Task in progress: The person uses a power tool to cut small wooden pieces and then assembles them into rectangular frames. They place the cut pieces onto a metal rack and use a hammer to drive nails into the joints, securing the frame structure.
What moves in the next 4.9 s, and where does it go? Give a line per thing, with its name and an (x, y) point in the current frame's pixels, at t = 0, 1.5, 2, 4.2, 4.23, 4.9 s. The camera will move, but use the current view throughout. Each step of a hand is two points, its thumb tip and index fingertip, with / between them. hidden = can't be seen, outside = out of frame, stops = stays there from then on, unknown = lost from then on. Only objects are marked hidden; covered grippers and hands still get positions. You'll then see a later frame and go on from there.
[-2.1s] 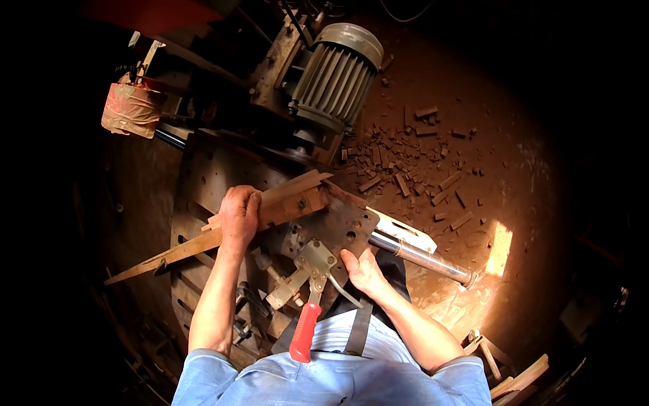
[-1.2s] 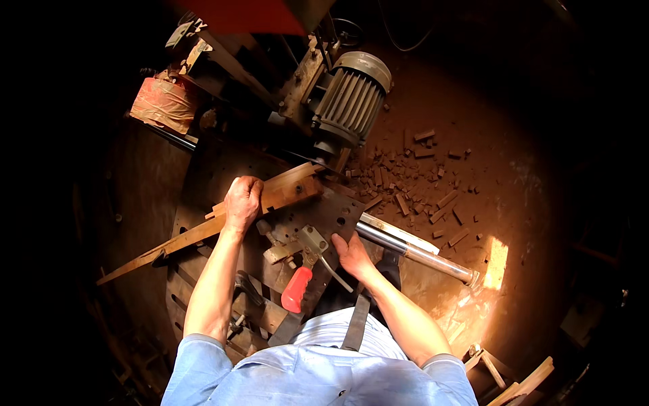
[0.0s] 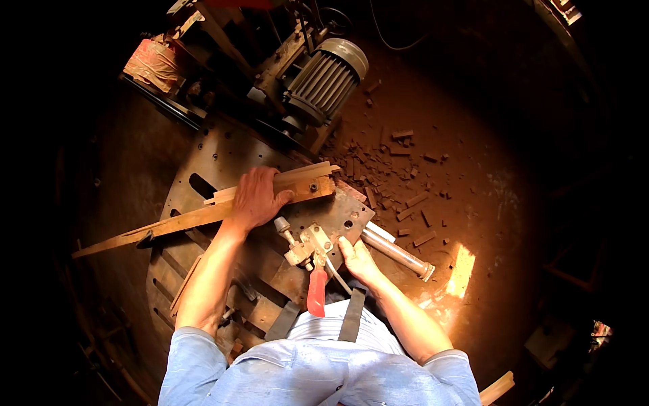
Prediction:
first pair of short wooden strips: (274, 181) (261, 189) (270, 184) (278, 180) stops
left hand: (290, 192)/(276, 171) (253, 203)/(258, 176) (262, 190)/(262, 176) (261, 180)/(263, 175) stops
right hand: (340, 239)/(340, 233) (339, 195)/(333, 173) (375, 247)/(376, 240) (334, 249)/(327, 243) stops

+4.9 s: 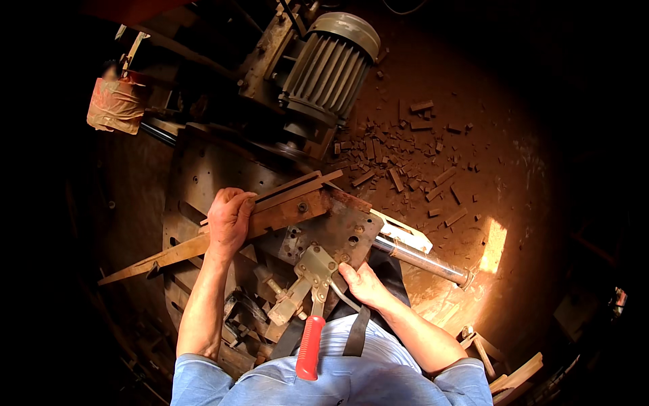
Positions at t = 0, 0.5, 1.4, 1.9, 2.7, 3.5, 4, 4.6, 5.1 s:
first pair of short wooden strips: (271, 196) (271, 196) (271, 196) (271, 195) (265, 193) (246, 196) (179, 275) (188, 315) (190, 301)
slotted metal sliding table with wooden fence: (248, 258) (249, 258) (249, 258) (249, 258) (246, 260) (243, 259) (253, 269) (248, 280) (245, 282)
left hand: (250, 199)/(251, 193) (251, 200)/(251, 193) (251, 200)/(252, 195) (250, 200)/(253, 194) (249, 196)/(250, 195) (235, 198)/(237, 196) (185, 280)/(171, 269) (190, 312)/(176, 308) (202, 326)/(189, 323)
right hand: (340, 265)/(339, 249) (340, 266)/(337, 251) (341, 266)/(336, 252) (340, 265)/(336, 251) (338, 258)/(335, 250) (341, 243)/(338, 233) (366, 236)/(365, 237) (355, 229)/(349, 224) (349, 243)/(342, 240)

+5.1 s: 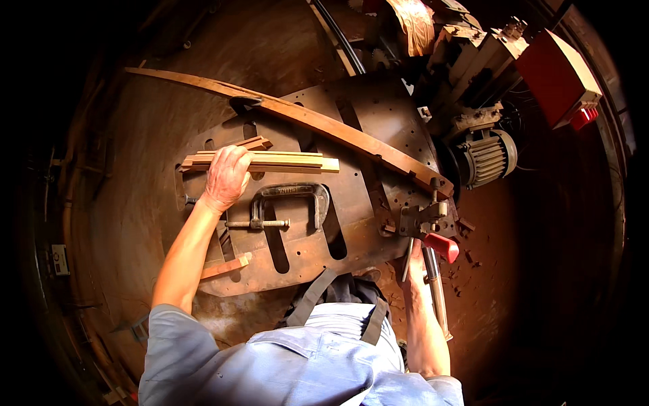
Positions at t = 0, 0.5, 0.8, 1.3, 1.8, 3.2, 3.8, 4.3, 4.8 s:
second pair of short wooden strips: (261, 161) (392, 157) (402, 181) (409, 182) (415, 184) (419, 185) stops
slotted metal sliding table with wooden fence: (309, 188) (349, 194) (348, 195) (358, 195) (361, 197) stops
left hand: (246, 171)/(251, 154) (366, 152)/(385, 143) (395, 172)/(400, 169) (402, 171)/(405, 170) (405, 169)/(410, 169) stops
right hand: (415, 236)/(401, 234) (408, 258)/(391, 259) (393, 270)/(382, 266) (398, 266)/(395, 257) (399, 263)/(395, 253) stops

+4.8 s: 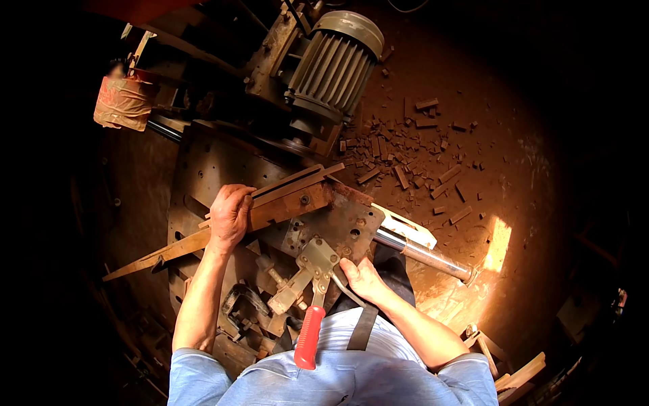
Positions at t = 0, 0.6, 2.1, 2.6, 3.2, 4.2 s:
second pair of short wooden strips: (272, 190) (272, 188) (256, 184) (194, 215) (200, 202) (276, 188)
slotted metal sliding table with wooden fence: (253, 254) (251, 253) (245, 249) (252, 252) (261, 253) (265, 245)
right hand: (341, 261)/(340, 247) (340, 261)/(338, 245) (334, 242)/(335, 232) (344, 239)/(341, 227) (355, 241)/(354, 235) (358, 252)/(352, 249)

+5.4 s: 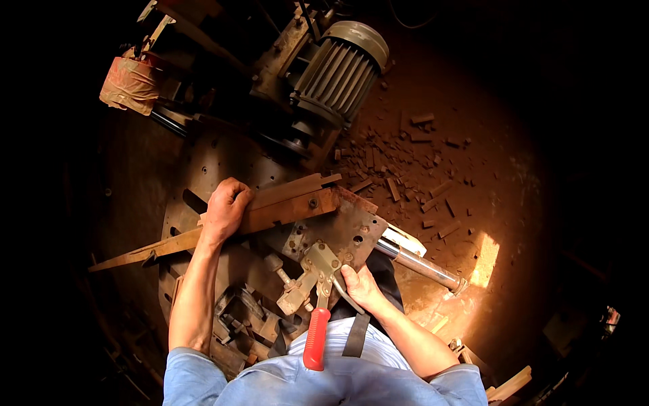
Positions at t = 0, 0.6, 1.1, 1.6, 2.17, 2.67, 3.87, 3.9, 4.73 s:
second pair of short wooden strips: (272, 195) (278, 195) (278, 195) (278, 194) (277, 193) (276, 189) (206, 215) (194, 228) (173, 330)
slotted metal sliding table with wooden fence: (248, 254) (248, 252) (249, 253) (250, 253) (249, 253) (246, 254) (258, 209) stops
left hand: (249, 193)/(247, 194) (254, 191)/(252, 193) (254, 193)/(253, 194) (254, 191)/(252, 194) (257, 191)/(253, 193) (258, 191)/(253, 189) (207, 230)/(187, 220) (201, 238)/(181, 227) (183, 330)/(167, 324)
right hand: (343, 267)/(342, 253) (342, 269)/(340, 254) (340, 270)/(340, 255) (341, 269)/(340, 254) (339, 267)/(337, 252) (339, 262)/(337, 249) (471, 191)/(474, 170) (497, 155)/(501, 132) (576, 37)/(560, 23)

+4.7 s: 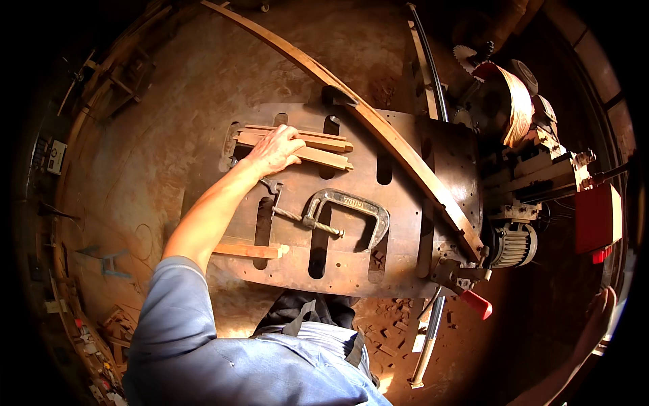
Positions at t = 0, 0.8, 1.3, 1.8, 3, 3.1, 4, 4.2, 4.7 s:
first pair of short wooden strips: (306, 137) (261, 148) (160, 260) (203, 361) (109, 270) (105, 268) (83, 256) stops
second pair of short wooden strips: (294, 151) (246, 174) (151, 272) (199, 358) (103, 264) (100, 262) (77, 252) stops
left hand: (296, 162)/(301, 144) (254, 164)/(252, 154) (156, 272)/(141, 259) (194, 352)/(198, 357) (101, 260)/(105, 270) (98, 257)/(102, 268) (75, 249)/(79, 256) stops
right hand: (603, 294)/(603, 289) (394, 334)/(391, 331) (202, 299)/(207, 299) (177, 238)/(182, 241) (118, 178)/(123, 174) (115, 174)/(117, 175) (86, 188)/(86, 188) (80, 195)/(81, 194) (62, 242)/(64, 242)

